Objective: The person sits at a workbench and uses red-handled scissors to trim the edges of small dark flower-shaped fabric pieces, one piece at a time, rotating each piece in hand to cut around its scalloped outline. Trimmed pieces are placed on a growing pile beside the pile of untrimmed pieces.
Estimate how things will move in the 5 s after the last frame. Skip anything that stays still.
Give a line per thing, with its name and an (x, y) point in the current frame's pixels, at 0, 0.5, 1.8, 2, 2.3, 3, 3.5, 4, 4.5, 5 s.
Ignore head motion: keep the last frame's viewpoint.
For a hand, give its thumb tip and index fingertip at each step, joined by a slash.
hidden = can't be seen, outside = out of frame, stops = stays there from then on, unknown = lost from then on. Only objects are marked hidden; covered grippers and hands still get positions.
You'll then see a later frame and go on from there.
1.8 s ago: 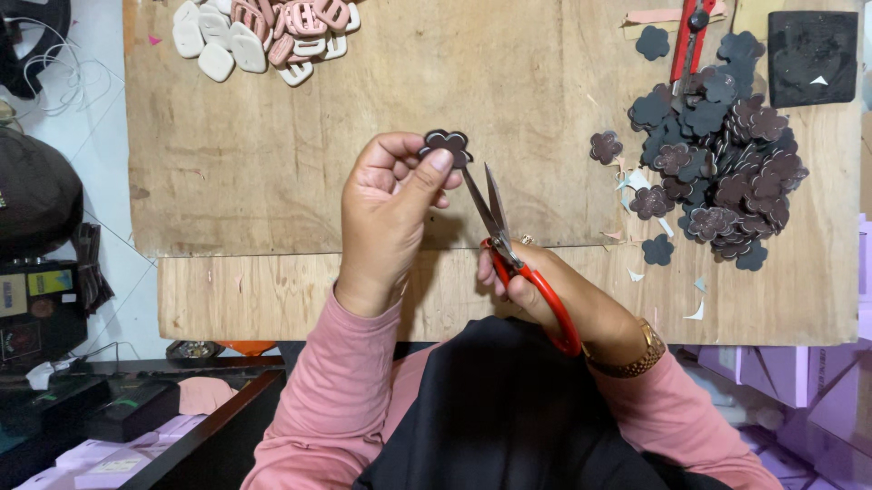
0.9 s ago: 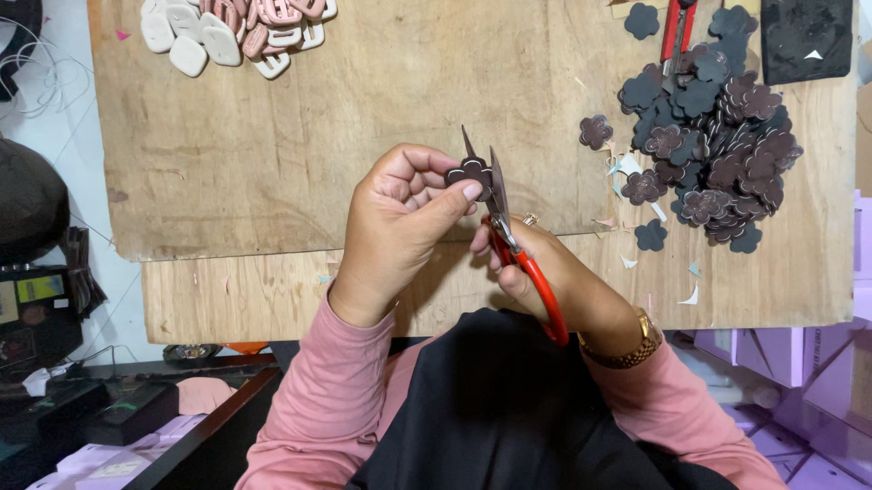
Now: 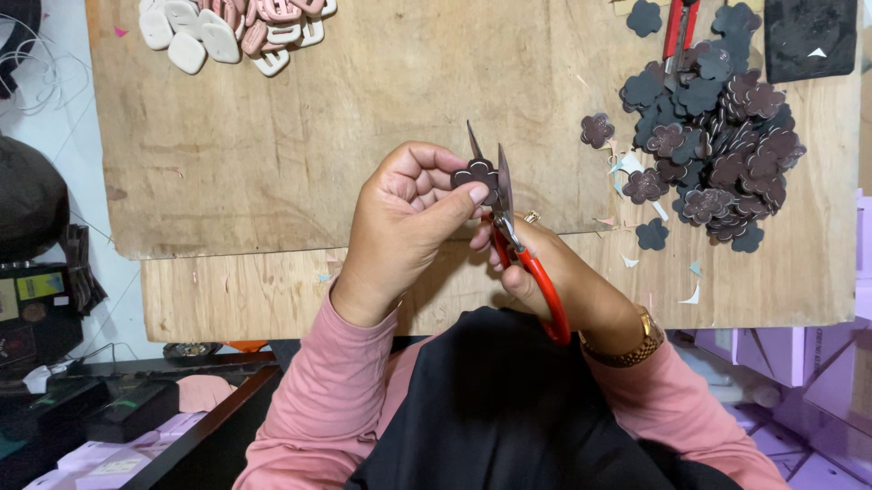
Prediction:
dark brown flower-shaped fabric piece: (476, 182) (474, 181) (477, 180) (478, 181) (487, 194) (487, 193) (492, 193) (491, 186) (486, 194) (487, 199)
left hand: (472, 190)/(461, 166) (472, 190)/(461, 166) (476, 188)/(465, 164) (477, 189)/(466, 165) (485, 196)/(478, 180) (487, 192)/(485, 184) (489, 189)/(488, 184) (491, 184)/(491, 177) (485, 191)/(486, 188) (484, 197)/(484, 190)
right hand: (509, 278)/(478, 248) (503, 281)/(485, 246) (503, 275)/(483, 239) (508, 272)/(481, 235) (518, 277)/(479, 240) (522, 276)/(483, 238) (522, 273)/(488, 244) (513, 264)/(487, 236) (530, 279)/(481, 240) (523, 277)/(492, 255)

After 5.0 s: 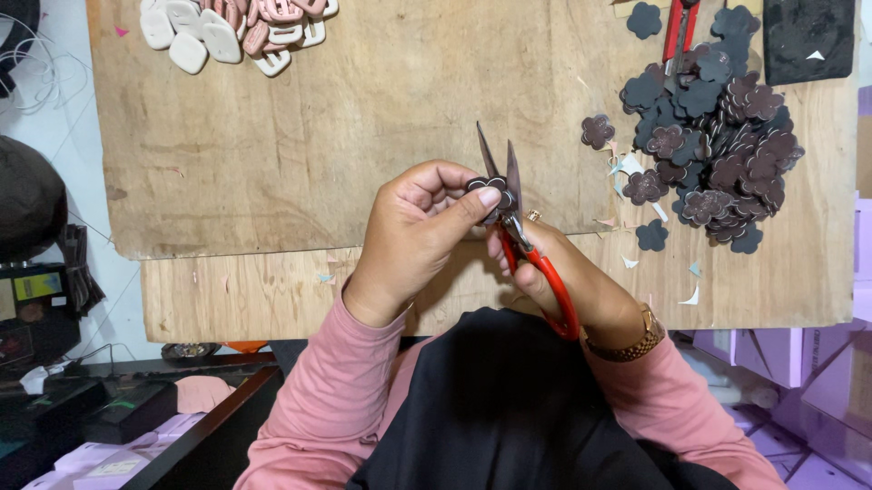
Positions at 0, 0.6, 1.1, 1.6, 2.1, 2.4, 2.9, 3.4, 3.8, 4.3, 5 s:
red-handled scissors: (515, 229) (513, 229) (508, 226) (505, 223) (504, 222) (504, 225) (496, 228) stops
dark brown flower-shaped fabric piece: (489, 199) (487, 196) (485, 192) (482, 188) (478, 187) (474, 186) (463, 188) (459, 186) (455, 185) (446, 181) (446, 181)
left hand: (487, 197)/(487, 191) (486, 190)/(489, 188) (482, 186)/(484, 181) (480, 182)/(482, 177) (476, 181)/(479, 175) (475, 179)/(477, 173) (465, 182)/(469, 179) (462, 179)/(465, 178) (463, 177)/(464, 175) (459, 175)/(459, 170) (457, 173)/(458, 171)
right hand: (525, 276)/(494, 255) (523, 278)/(492, 254) (516, 275)/(493, 258) (509, 270)/(491, 255) (506, 270)/(496, 261) (506, 268)/(498, 261) (502, 271)/(497, 266) (502, 271)/(500, 267) (499, 268)/(498, 268) stops

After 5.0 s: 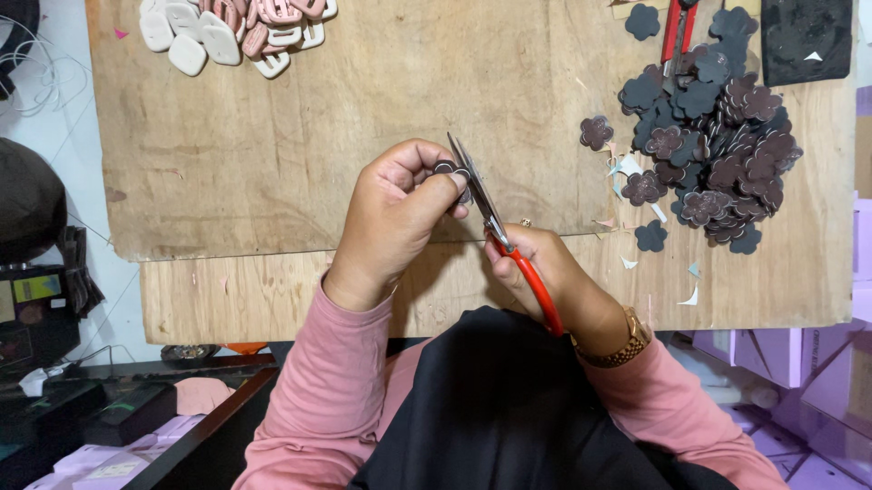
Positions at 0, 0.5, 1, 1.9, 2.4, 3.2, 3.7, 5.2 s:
dark brown flower-shaped fabric piece: (447, 182) (447, 168) (454, 160) (466, 167) (473, 173) (472, 171) (466, 169) (459, 170)
left hand: (458, 175)/(459, 172) (442, 177)/(452, 158) (456, 160)/(460, 159) (472, 169)/(462, 167) (478, 175)/(468, 173) (476, 173)/(466, 172) (474, 174)/(463, 167) (466, 175)/(453, 157)
right hand: (495, 266)/(501, 269) (491, 253)/(496, 264) (497, 260)/(487, 267) (498, 258)/(489, 256) (501, 258)/(487, 250) (504, 261)/(489, 256) (503, 262)/(494, 260) (498, 264)/(494, 263)

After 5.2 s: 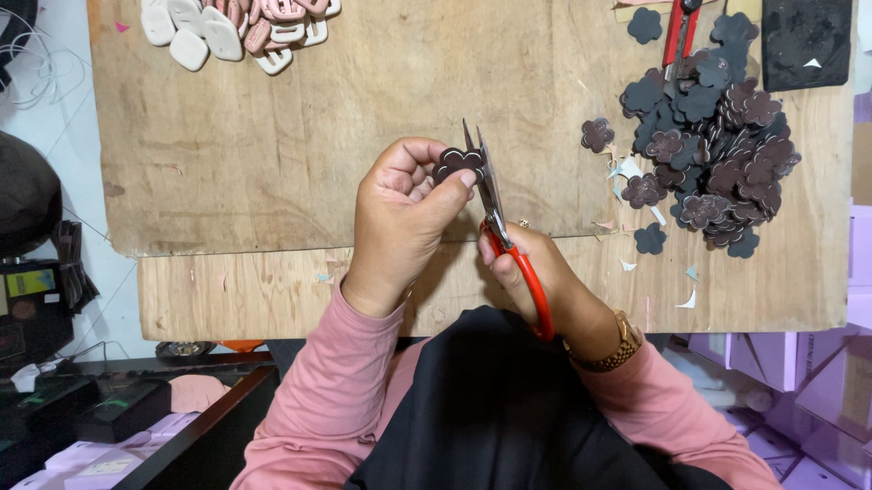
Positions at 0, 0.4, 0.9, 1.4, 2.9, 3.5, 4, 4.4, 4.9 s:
right hand: (496, 264)/(492, 263) (500, 264)/(494, 265) (494, 267)/(491, 264) (494, 268)/(489, 259) (497, 264)/(491, 256) (502, 278)/(478, 248) (502, 275)/(474, 253) (500, 277)/(481, 247) (501, 271)/(489, 254)

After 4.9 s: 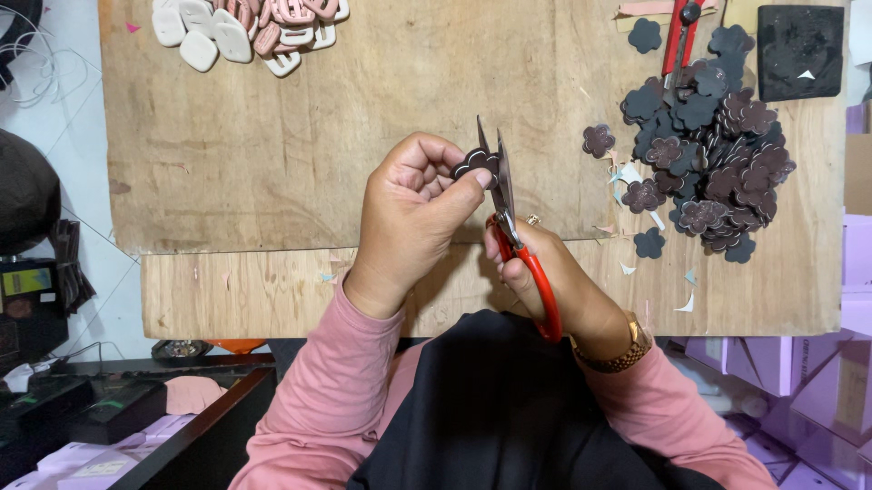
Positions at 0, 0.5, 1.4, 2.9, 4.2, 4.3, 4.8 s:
dark brown flower-shaped fabric piece: (476, 170) (474, 169) (469, 171) (477, 189) (487, 195) stops
left hand: (482, 176)/(467, 166) (478, 175)/(464, 163) (474, 179)/(460, 165) (480, 196)/(474, 180) (487, 196)/(484, 190) stops
right hand: (510, 270)/(495, 255) (510, 268)/(499, 257) (508, 274)/(497, 261) (517, 285)/(487, 258) (524, 278)/(495, 262) (520, 275)/(492, 260) (529, 276)/(488, 258)

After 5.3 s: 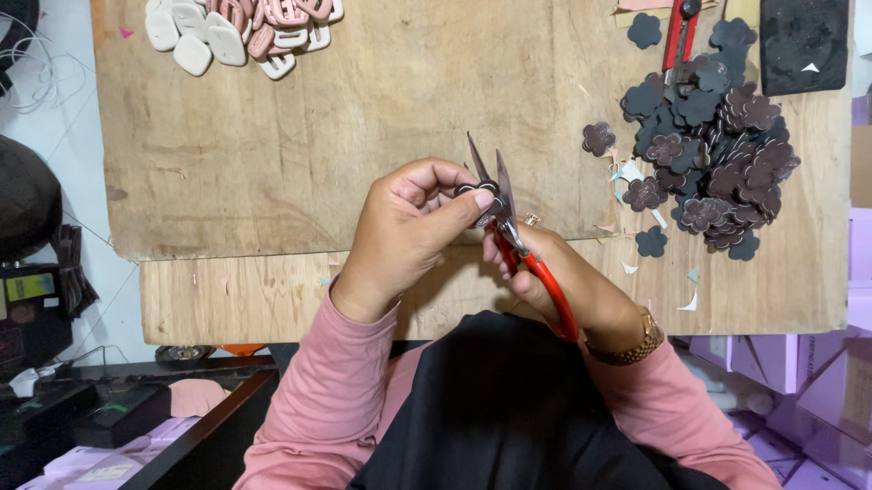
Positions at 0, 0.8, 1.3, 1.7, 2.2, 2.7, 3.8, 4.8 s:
left hand: (480, 199)/(482, 193) (478, 201)/(474, 192) (479, 199)/(476, 188) (480, 193)/(481, 190) (481, 181)/(482, 173) (480, 181)/(479, 172) (474, 185)/(476, 179) (464, 185)/(467, 180)
right hand: (515, 284)/(489, 259) (520, 288)/(489, 262) (520, 283)/(489, 261) (515, 280)/(487, 258) (510, 267)/(483, 250) (506, 265)/(491, 256) (510, 272)/(495, 264) (502, 271)/(503, 268)

